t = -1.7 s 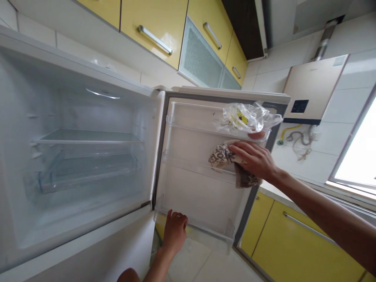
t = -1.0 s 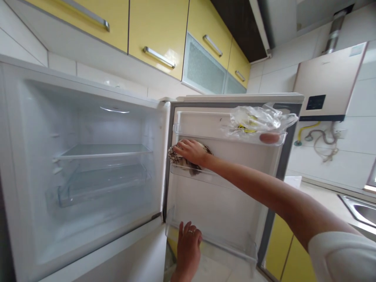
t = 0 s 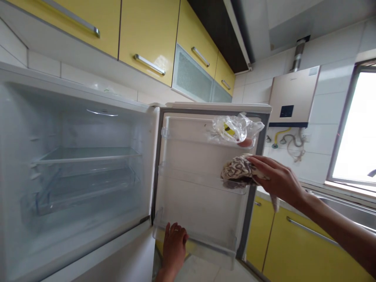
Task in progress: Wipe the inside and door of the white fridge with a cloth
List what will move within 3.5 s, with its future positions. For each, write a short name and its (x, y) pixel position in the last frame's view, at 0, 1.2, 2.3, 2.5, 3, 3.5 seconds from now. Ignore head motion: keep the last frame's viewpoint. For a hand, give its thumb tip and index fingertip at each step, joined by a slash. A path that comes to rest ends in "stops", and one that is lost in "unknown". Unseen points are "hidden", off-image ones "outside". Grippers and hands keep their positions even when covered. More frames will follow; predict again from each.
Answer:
brown and cream patterned cloth: (241, 172) (212, 199) (155, 192) (142, 199) (128, 202) (114, 206)
left hand: (181, 235)/(186, 237) (181, 239)/(188, 240) (190, 250)/(190, 233) (185, 250)/(189, 229) (128, 248)/(96, 226) (139, 202)/(124, 188)
right hand: (253, 171)/(245, 158) (216, 202)/(212, 193) (140, 188)/(141, 188) (137, 190)/(135, 187) (144, 189)/(137, 174) (120, 225)/(116, 192)

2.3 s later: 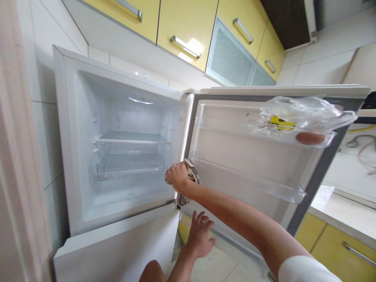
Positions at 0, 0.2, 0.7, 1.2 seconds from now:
brown and cream patterned cloth: (185, 179) (175, 183) (166, 184) (159, 185)
left hand: (216, 241)/(216, 225) (211, 240)/(216, 221) (170, 226)/(144, 200) (182, 187)/(164, 170)
right hand: (172, 172)/(172, 173) (170, 174)/(168, 171) (180, 175)/(174, 159) (163, 204)/(163, 174)

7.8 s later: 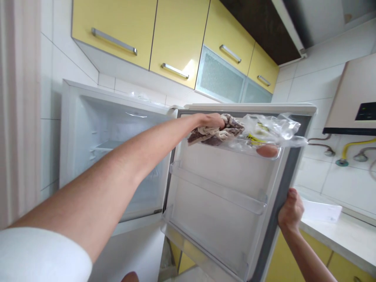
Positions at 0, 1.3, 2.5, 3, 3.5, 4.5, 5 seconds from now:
brown and cream patterned cloth: hidden (185, 125) (86, 173) (86, 202) (75, 204) (75, 219) (81, 222)

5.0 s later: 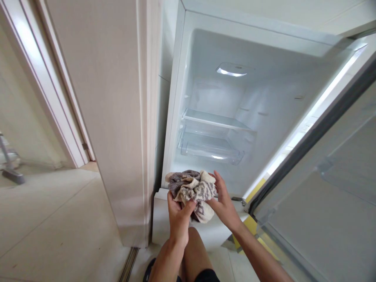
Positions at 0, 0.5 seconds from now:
brown and cream patterned cloth: (192, 193) (208, 190)
left hand: (193, 196)/(178, 184) (213, 206)/(189, 190)
right hand: (205, 193)/(212, 172) (201, 211)/(220, 175)

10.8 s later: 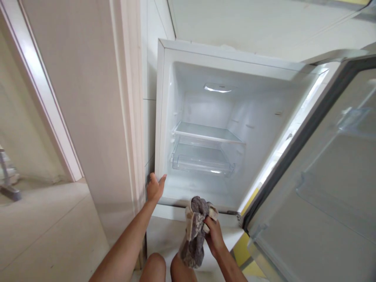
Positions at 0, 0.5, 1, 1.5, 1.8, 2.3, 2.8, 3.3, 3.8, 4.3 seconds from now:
brown and cream patterned cloth: (197, 229) (228, 241) (229, 203) (191, 195) (195, 208) (215, 193) (184, 183) (186, 191) (207, 198) (210, 204)
right hand: (202, 215)/(202, 210) (235, 232)/(231, 227) (230, 205)/(240, 193) (194, 220)/(208, 183) (195, 232)/(207, 196) (215, 183)/(219, 178) (179, 177)/(180, 174) (183, 192)/(184, 180) (215, 190)/(225, 184) (221, 208)/(225, 183)

